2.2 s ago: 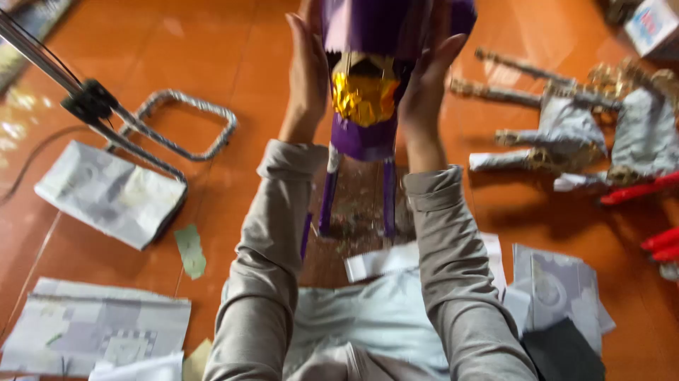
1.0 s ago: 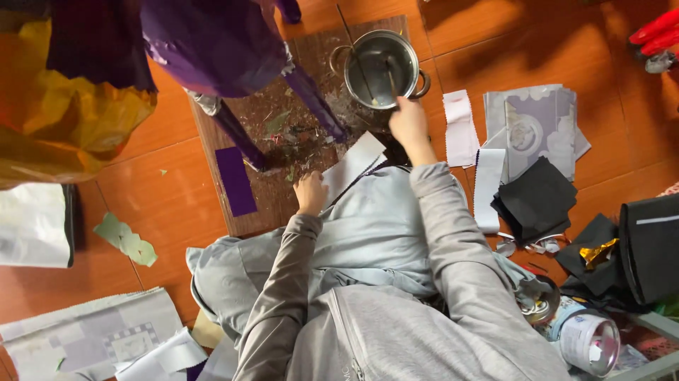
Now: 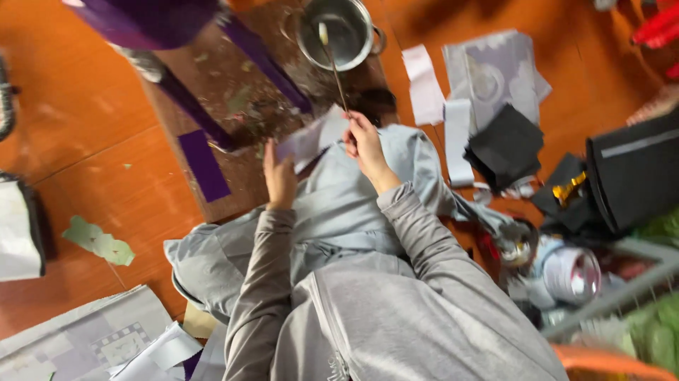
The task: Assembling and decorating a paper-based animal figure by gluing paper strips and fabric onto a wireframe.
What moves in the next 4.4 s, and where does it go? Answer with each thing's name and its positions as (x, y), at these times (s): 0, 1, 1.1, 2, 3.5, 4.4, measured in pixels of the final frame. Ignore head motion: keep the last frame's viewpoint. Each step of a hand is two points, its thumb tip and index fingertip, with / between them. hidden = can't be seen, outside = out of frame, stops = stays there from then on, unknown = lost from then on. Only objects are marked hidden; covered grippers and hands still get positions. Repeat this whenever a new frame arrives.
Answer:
thin glue stick: (336, 76) (263, 160) (260, 157) (304, 202) (334, 83) (328, 85)
purple paper strip with white back: (310, 140) (263, 170) (264, 172) (255, 162) (259, 172) (138, 151)
left hand: (288, 158)/(291, 151) (276, 192)/(276, 189) (276, 193)/(280, 188) (261, 185)/(271, 179) (250, 176)/(264, 167) (19, 170)/(30, 138)
right hand: (351, 119)/(342, 116) (297, 165)/(286, 160) (289, 162)/(277, 155) (340, 213)/(327, 205) (353, 120)/(353, 106) (287, 88)/(264, 90)

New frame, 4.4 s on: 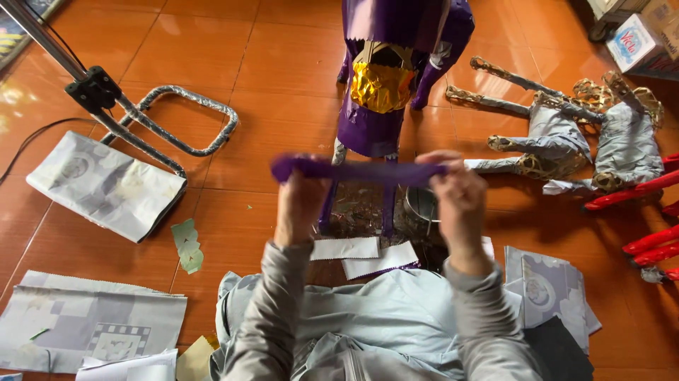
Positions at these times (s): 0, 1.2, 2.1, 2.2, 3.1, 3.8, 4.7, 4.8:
purple paper horse figure: (376, 101) (370, 97) (368, 99) (368, 100) (375, 115) (348, 186) stops
thin glue stick: (431, 217) (431, 217) (431, 217) (431, 217) (431, 217) (431, 217) (412, 228) (408, 231)
purple paper strip with white back: (361, 171) (378, 54) (372, 57) (373, 57) (383, 67) hidden hidden hidden
purple paper strip with white back: (344, 249) (344, 249) (344, 249) (344, 249) (344, 249) (342, 266) (343, 269) (336, 270)
left hand: (295, 162)/(309, 155) (321, 18)/(328, 14) (342, 34)/(342, 23) (342, 36)/(342, 25) (328, 30)/(361, 44) (319, 277)/(316, 264) (312, 285)/(308, 279) (312, 291)/(307, 286)
right hand: (437, 176)/(426, 174) (428, 52)/(411, 38) (417, 40)/(408, 45) (410, 38)/(407, 45) (471, 52)/(425, 36) (379, 301)/(371, 303) (418, 264)/(421, 254) (412, 270)/(411, 258)

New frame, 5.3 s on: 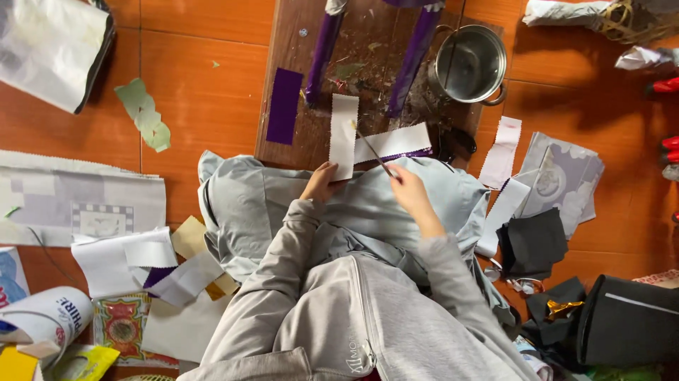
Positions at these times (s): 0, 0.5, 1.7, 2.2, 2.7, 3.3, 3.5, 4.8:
thin glue stick: (372, 150) (355, 168) (352, 125) (488, 108) (512, 90) stops
purple paper strip with white back: (343, 137) (342, 141) (338, 142) (343, 140) (355, 140) (375, 148) (373, 149) hidden
stack of white-backed purple strips: (390, 145) (390, 145) (390, 145) (390, 145) (432, 145) (423, 145) (455, 159) (587, 189)
left hand: (336, 162)/(341, 161) (334, 167)/(343, 165) (330, 168)/(341, 165) (330, 167)/(338, 165) (340, 163)/(349, 163) (353, 169)/(361, 167) (350, 168)/(358, 167) (398, 139)/(406, 139)
right hand: (390, 180)/(386, 170) (376, 194)/(367, 181) (366, 157)/(357, 136) (492, 138)/(492, 130) (449, 127)/(456, 127) (434, 127)/(434, 125) (455, 139)/(454, 135) (436, 124)/(440, 119)

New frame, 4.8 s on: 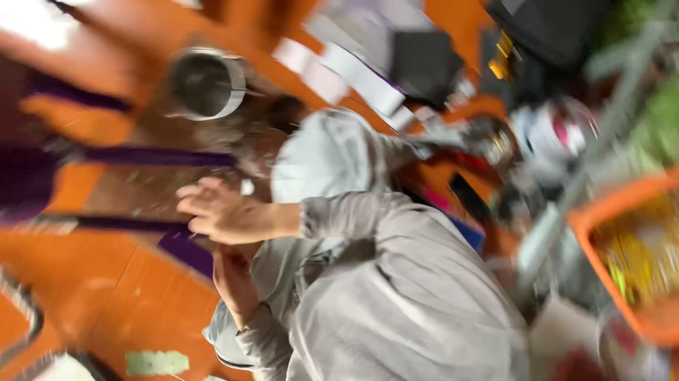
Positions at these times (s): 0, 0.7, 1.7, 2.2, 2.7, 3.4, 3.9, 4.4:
purple paper horse figure: (37, 159) (37, 159) outside outside outside outside outside outside
left hand: (218, 255)/(226, 243) outside outside outside outside outside unknown
right hand: (205, 233)/(200, 230) outside outside outside outside outside outside outside

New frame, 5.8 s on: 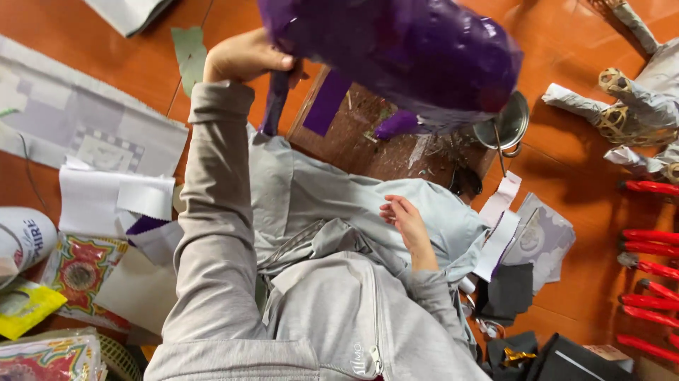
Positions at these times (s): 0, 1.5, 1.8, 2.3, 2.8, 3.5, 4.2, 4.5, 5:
purple paper horse figure: (398, 53) (338, 34) (355, 20) (359, 20) (396, 23) outside outside stops
left hand: (292, 65)/(307, 58) (257, 69)/(268, 87) (269, 66)/(280, 70) (273, 66)/(286, 72) (295, 116)/(274, 84) outside (354, 115)/(344, 103) (345, 178)/(348, 170) (112, 143)/(106, 137)
right hand: (394, 201)/(386, 198) (398, 133)/(399, 127) (379, 137)/(391, 123) (392, 129)/(397, 126) (387, 125)/(395, 119) (384, 99)/(385, 90) (382, 161)/(372, 161) (353, 178)/(349, 173) (342, 171)/(338, 167)

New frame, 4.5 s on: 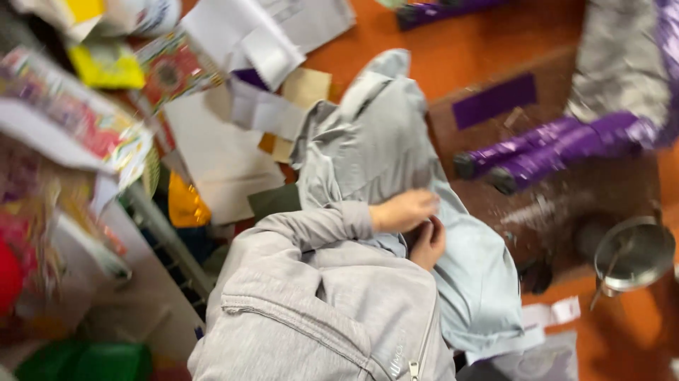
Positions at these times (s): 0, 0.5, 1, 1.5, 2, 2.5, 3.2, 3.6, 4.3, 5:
white lined notebook: (239, 37) (239, 37) (239, 18) (292, 17) (357, 195) (367, 171) (368, 175) (366, 178) (299, 8) (308, 39)
gold foil piece with tan back: (306, 88) (306, 88) (305, 89) (262, 31) (380, 155) (242, 71) (240, 107) stops
white lined paper sheet: hidden hidden hidden hidden hidden hidden (353, 172) (357, 151) (425, 214) (466, 274)
left hand: (426, 216)/(435, 212) (302, 31)/(303, 24) (298, 41)/(297, 41) (250, 3)/outside (349, 129)/(362, 97) (246, 63)/(255, 71) (304, 85)/(292, 91) (354, 104)/(355, 105) (266, 31)/(254, 21) (468, 265)/(478, 258)
right hand: (427, 221)/(427, 214) (421, 207)/(420, 201) (429, 212)/(428, 207) (423, 211)/(422, 211) (396, 194)/(400, 168) (369, 173)/(408, 147) (374, 186)/(366, 171) (364, 191)/(374, 167) (437, 219)/(437, 211) (503, 285)/(557, 294)

